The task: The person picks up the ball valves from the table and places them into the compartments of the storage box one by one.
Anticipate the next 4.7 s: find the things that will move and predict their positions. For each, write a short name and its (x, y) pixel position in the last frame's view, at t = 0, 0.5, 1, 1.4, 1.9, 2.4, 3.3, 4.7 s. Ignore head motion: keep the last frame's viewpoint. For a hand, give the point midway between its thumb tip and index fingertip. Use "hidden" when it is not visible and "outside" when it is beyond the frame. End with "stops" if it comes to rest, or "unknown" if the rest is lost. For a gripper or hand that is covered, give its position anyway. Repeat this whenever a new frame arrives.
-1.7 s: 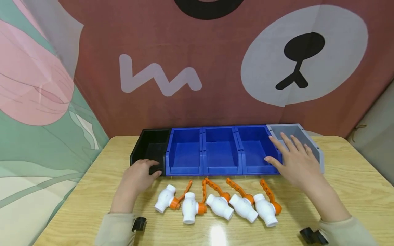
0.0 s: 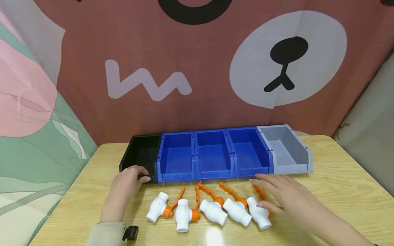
white ball valve with orange handle: (260, 211) (260, 211) (260, 213) (260, 214) (266, 216) (275, 211) (291, 185) (288, 150)
right hand: (255, 192) (253, 212) (253, 217) (255, 218) (261, 219) (270, 217) (288, 190) (285, 152)

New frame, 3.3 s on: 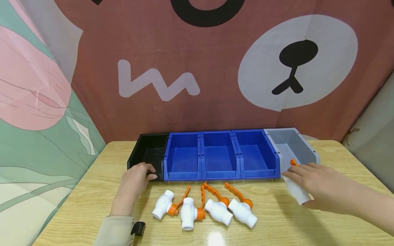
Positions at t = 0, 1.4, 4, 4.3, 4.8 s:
white ball valve with orange handle: (298, 188) (295, 153) (285, 156) stops
right hand: (295, 192) (292, 155) (285, 158) (284, 158) (291, 157)

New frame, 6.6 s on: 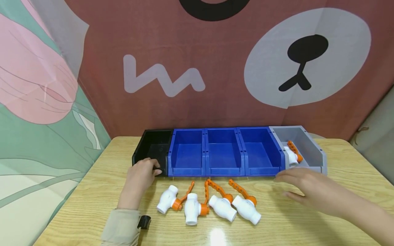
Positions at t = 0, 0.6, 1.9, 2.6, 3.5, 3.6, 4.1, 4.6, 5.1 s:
white ball valve with orange handle: (247, 208) (247, 208) (247, 208) (248, 208) (248, 210) (248, 210) (252, 202) (259, 191) (263, 181)
right hand: (280, 189) (269, 198) (247, 212) (244, 214) (244, 214) (245, 213) (248, 204) (255, 193) (259, 183)

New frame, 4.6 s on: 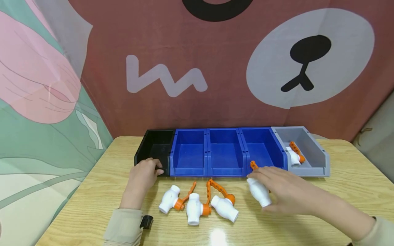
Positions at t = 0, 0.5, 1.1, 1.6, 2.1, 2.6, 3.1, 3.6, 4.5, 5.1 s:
white ball valve with orange handle: (261, 191) (265, 181) (266, 172) (266, 164) (263, 156) (259, 151) (257, 153) (255, 155) stops
right hand: (257, 194) (261, 184) (263, 176) (263, 168) (260, 159) (255, 154) stops

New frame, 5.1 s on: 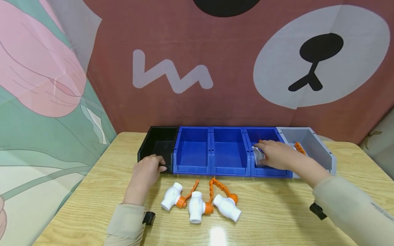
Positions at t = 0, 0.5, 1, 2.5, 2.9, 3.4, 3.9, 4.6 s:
right hand: (258, 155) (263, 154) (262, 155) (231, 192) (226, 204) (224, 210) stops

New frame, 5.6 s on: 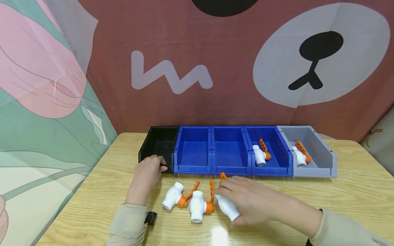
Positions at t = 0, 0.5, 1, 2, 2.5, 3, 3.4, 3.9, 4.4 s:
white ball valve with orange handle: (229, 206) (230, 195) (230, 183) (229, 160) (229, 151) (227, 147) (225, 146) (224, 151) (225, 154)
right hand: (223, 209) (224, 199) (225, 187) (224, 165) (224, 157) (222, 151) (220, 149) (220, 153) (223, 155)

